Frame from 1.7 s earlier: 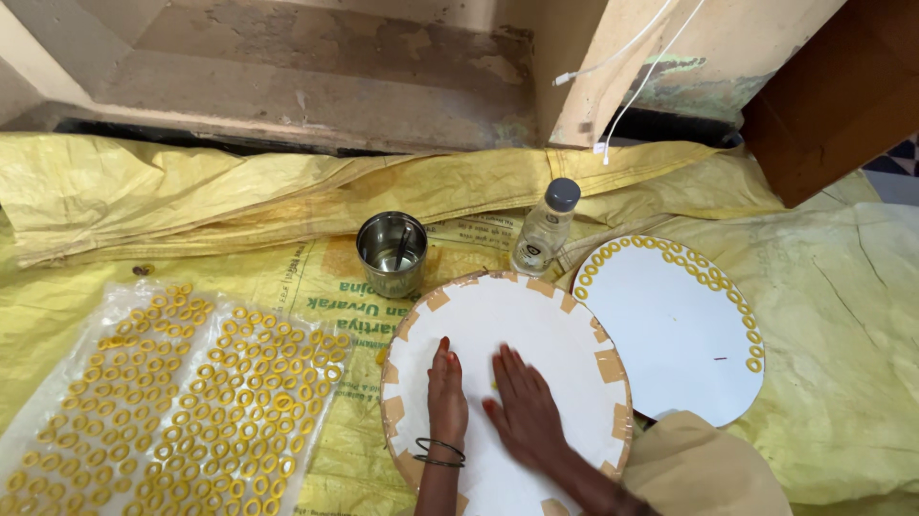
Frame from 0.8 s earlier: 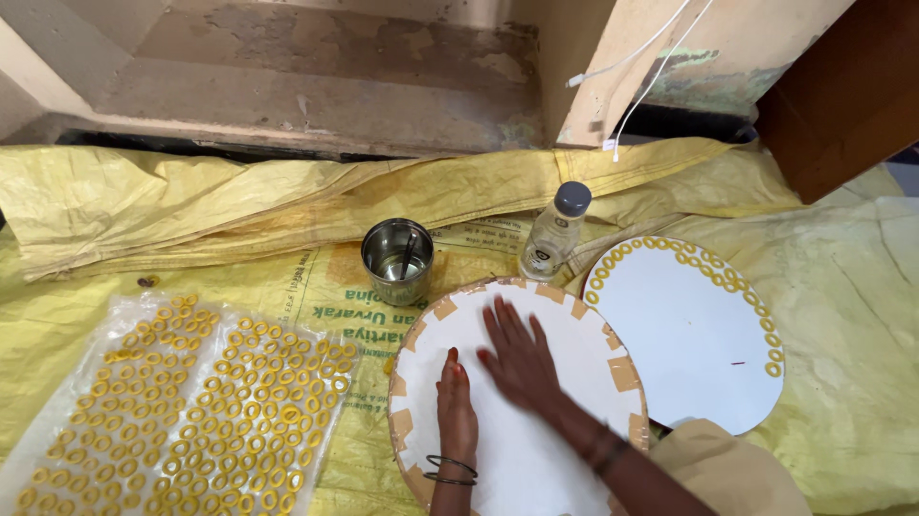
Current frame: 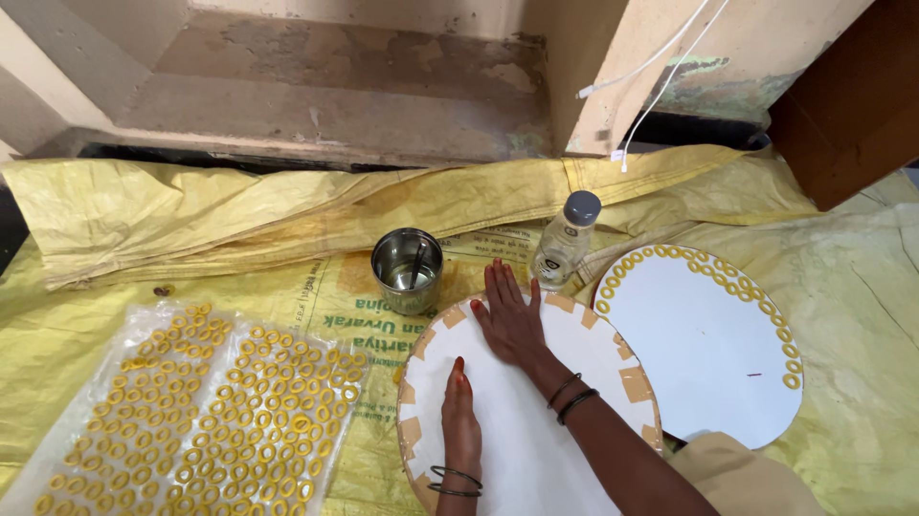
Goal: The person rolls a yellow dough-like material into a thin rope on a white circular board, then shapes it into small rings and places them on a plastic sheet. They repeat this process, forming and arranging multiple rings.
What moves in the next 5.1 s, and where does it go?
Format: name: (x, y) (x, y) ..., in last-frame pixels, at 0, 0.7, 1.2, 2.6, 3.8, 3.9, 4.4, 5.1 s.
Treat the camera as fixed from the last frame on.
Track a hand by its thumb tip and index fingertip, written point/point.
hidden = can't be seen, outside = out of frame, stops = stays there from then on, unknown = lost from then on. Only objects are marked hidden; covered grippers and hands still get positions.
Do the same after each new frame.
yellow dough rope: hidden (519, 444) hidden (534, 448) (543, 435) (529, 414) (530, 395) (532, 369)
right hand: (469, 299)/(487, 258) (513, 472)/(518, 415) (457, 334)/(462, 289) (535, 473)/(541, 412) (543, 444)/(546, 388) (521, 390)/(526, 341) (514, 393)/(511, 345) (473, 326)/(482, 283)

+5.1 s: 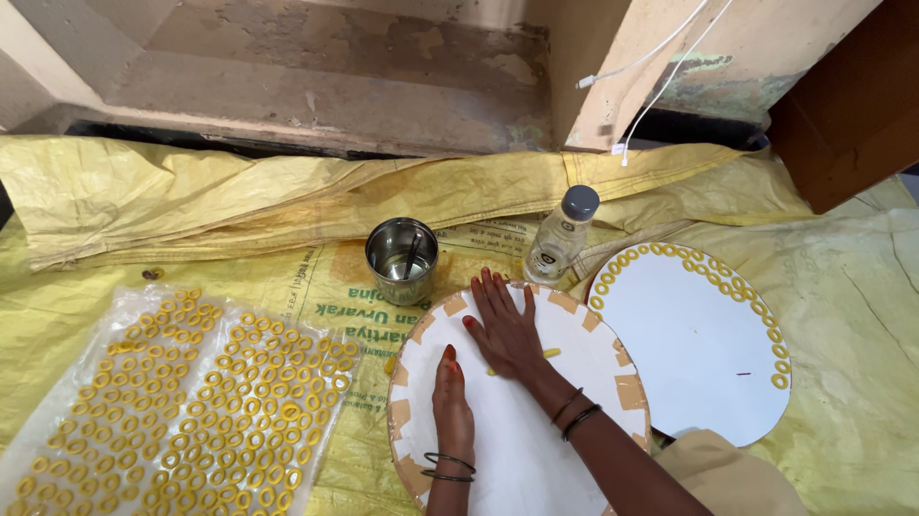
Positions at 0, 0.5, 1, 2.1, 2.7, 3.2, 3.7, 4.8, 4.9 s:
yellow dough rope: (523, 363) (564, 426) (536, 360) (534, 381) (534, 393) (539, 403) (539, 400) (493, 418) (487, 393)
left hand: (452, 361)/(451, 348) (449, 365)/(448, 348) (447, 362)/(450, 347) (417, 364)/(422, 347) (421, 369)/(426, 351) (421, 366)/(425, 350) (412, 374)/(418, 357) stops
right hand: (465, 318)/(475, 275) (505, 466)/(505, 412) (451, 326)/(459, 283) (442, 368)/(455, 320) (451, 405)/(451, 356) (453, 422)/(457, 371) (451, 420)/(453, 370) (495, 393)/(503, 342) (480, 350)/(490, 302)

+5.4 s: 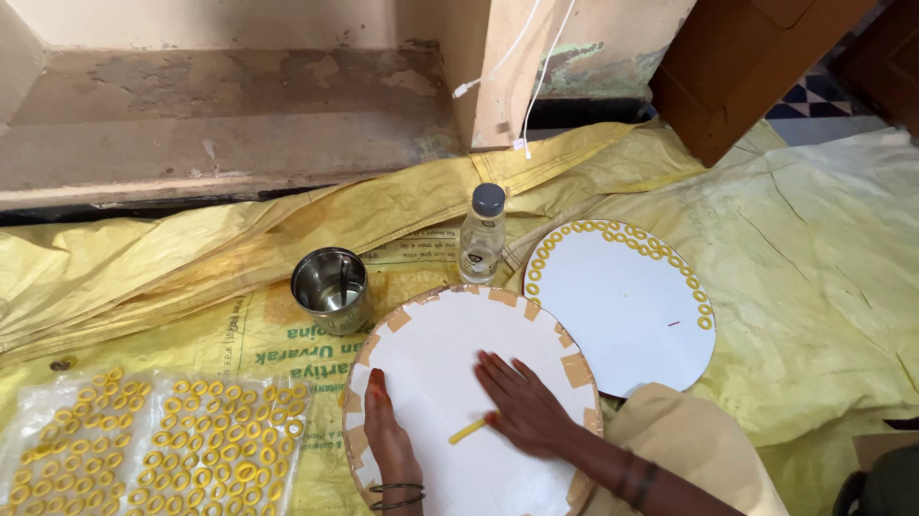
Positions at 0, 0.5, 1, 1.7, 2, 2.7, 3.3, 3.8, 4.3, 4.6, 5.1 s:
yellow dough rope: (474, 427) (455, 375) (497, 423) (458, 371) (489, 417) (482, 370) (509, 369) (508, 379) (494, 375) (480, 356) (507, 418)
left hand: (379, 393)/(377, 374) (381, 387)/(380, 371) (382, 383)/(383, 366) (395, 380)/(389, 367) (396, 377)/(388, 366) (397, 375)/(392, 363) (398, 376)/(396, 363) (393, 376)/(395, 362) (383, 380)/(388, 365) (376, 384)/(381, 367) (374, 390)/(377, 371)
right hand: (482, 414)/(478, 365) (437, 327)/(443, 284) (502, 422)/(497, 370) (432, 331)/(435, 285) (492, 404)/(483, 358) (421, 367)/(418, 322) (431, 389)/(424, 346) (432, 419)/(418, 378) (407, 392)/(404, 347) (384, 349)/(383, 307) (448, 486)/(436, 435)

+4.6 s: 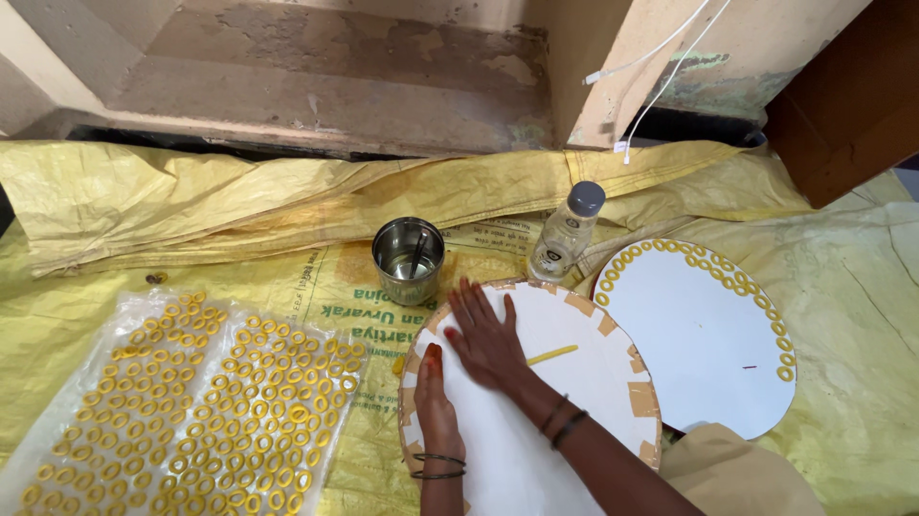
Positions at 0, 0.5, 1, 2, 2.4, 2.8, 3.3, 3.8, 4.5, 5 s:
yellow dough rope: (540, 358) (557, 427) (525, 359) (510, 367) (536, 418) (525, 395) (534, 403) (526, 381) (550, 427) (519, 362)
left hand: (430, 363)/(434, 347) (427, 368)/(430, 350) (410, 365)/(412, 346) (402, 366)/(406, 346) (414, 363)/(418, 346) (418, 363)/(424, 346) stops
right hand: (446, 331)/(451, 289) (485, 479)/(481, 426) (428, 340)/(433, 297) (443, 329)/(443, 290) (508, 427)/(507, 377) (483, 379)/(485, 331) (500, 399)/(501, 350) (488, 356)/(488, 311) (546, 432)/(542, 383) (491, 304)/(492, 268)

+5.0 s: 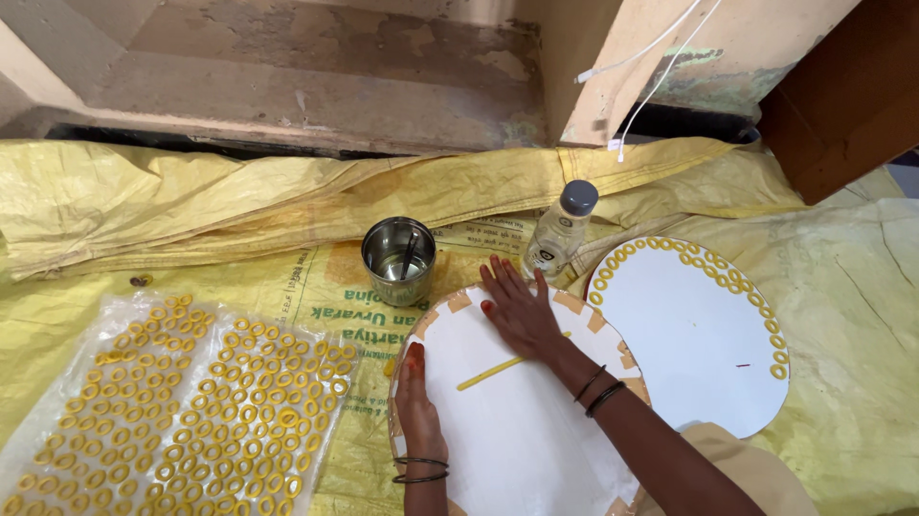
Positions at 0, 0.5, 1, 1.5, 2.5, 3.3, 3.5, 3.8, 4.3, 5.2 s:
yellow dough rope: (511, 363) (548, 430) (512, 361) (552, 425) (553, 410) (536, 385) (549, 405) (535, 371) (547, 391) (528, 392)
left hand: (411, 361)/(417, 344) (417, 359)/(418, 343) (425, 359)/(419, 344) (434, 356)/(419, 344) (432, 354)/(422, 343) (430, 353)/(423, 340) (425, 357)/(422, 343) (410, 360)/(413, 344) (411, 349)/(415, 334) (399, 359)/(402, 340)
right hand: (483, 304)/(484, 267) (561, 422)/(555, 373) (495, 301)/(492, 265) (566, 413)/(558, 367) (520, 438)/(513, 384) (481, 399)/(481, 349) (506, 431)/(503, 382) (443, 379)/(447, 330) (464, 428)/(460, 375) (440, 423)/(438, 372)

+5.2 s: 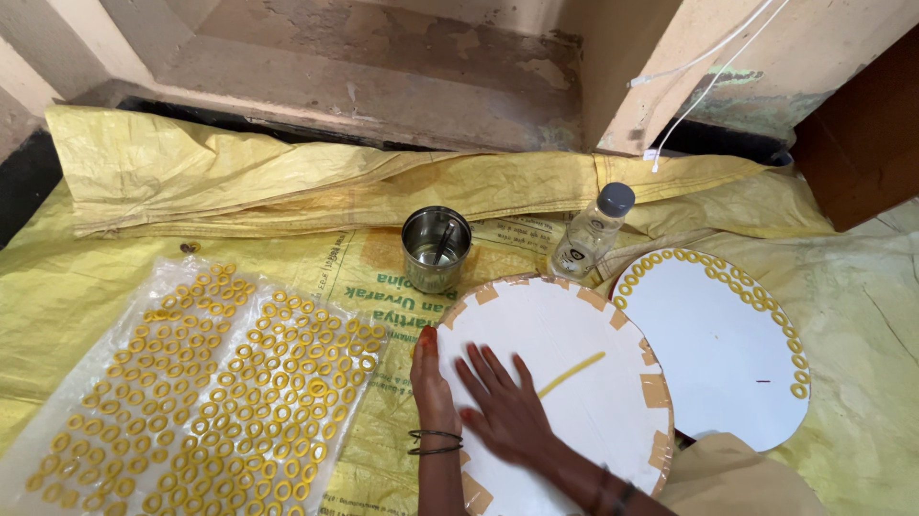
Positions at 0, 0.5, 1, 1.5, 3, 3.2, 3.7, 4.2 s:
yellow dough rope: (550, 386) (541, 377) (554, 402) (536, 373) (544, 394) (562, 418) (527, 365) (529, 363)
left hand: (426, 343)/(429, 327) (417, 345)/(421, 327) (419, 343)/(423, 328) (417, 347)/(419, 331) (428, 339)/(437, 326) (434, 342)/(438, 330) (502, 378)/(479, 348) (488, 388)/(488, 380)
right hand: (462, 407)/(463, 358) (449, 380)/(452, 334) (470, 442)/(468, 391) (440, 355)/(444, 315) (522, 375)/(521, 332) (555, 413)/(551, 368) (505, 300)/(506, 268) (574, 339)/(568, 328)

